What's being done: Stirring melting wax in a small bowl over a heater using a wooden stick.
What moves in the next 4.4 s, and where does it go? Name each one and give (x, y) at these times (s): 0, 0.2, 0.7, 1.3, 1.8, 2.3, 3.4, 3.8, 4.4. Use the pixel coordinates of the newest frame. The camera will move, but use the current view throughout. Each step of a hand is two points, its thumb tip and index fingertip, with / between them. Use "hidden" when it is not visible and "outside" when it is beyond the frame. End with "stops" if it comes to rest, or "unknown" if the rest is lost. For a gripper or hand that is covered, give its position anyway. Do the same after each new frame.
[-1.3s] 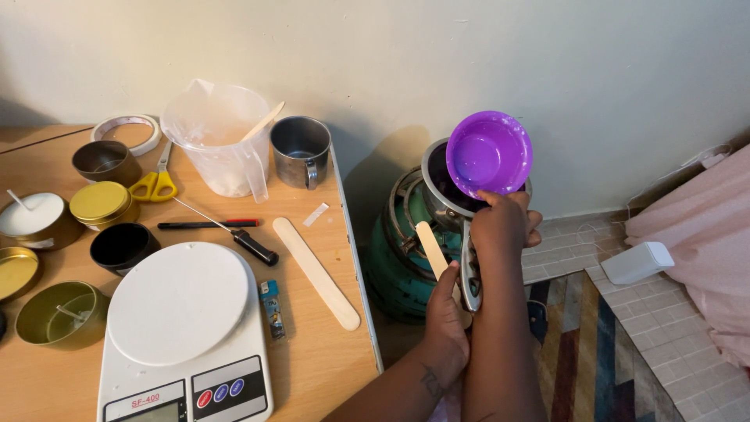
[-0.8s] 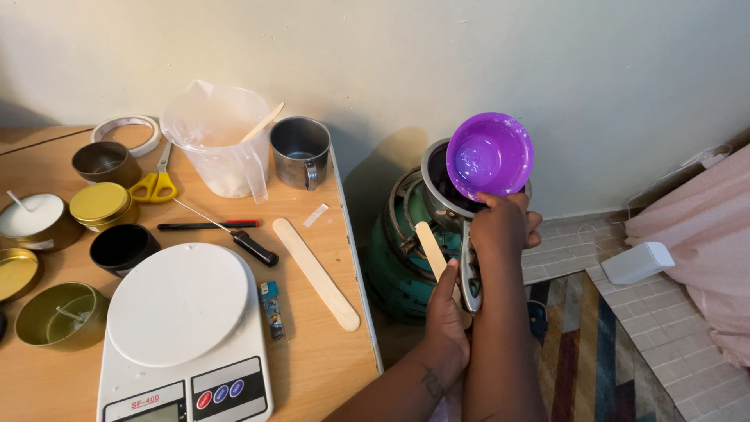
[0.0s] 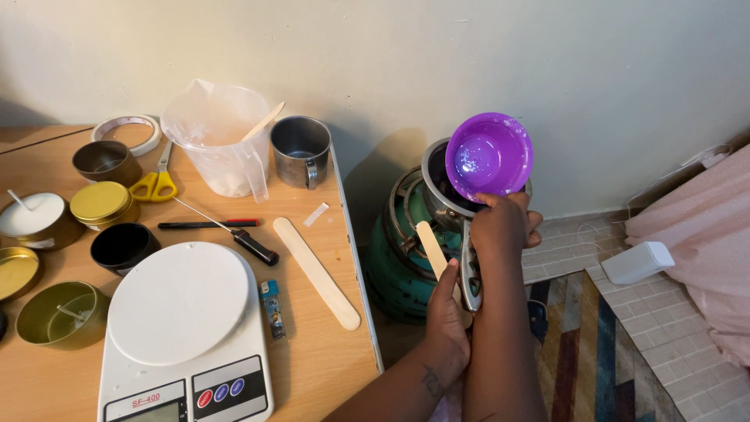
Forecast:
small purple plastic bowl: (489, 156) (488, 156) (489, 156) (490, 156) (486, 150) (470, 159) (475, 150) stops
right hand: (496, 215)/(471, 202) (496, 212)/(472, 199) (497, 215)/(473, 201) (495, 215)/(473, 200) (495, 210)/(488, 182) (476, 189)/(470, 171) (476, 201)/(474, 191) (473, 204)/(469, 194) (474, 205)/(468, 198)

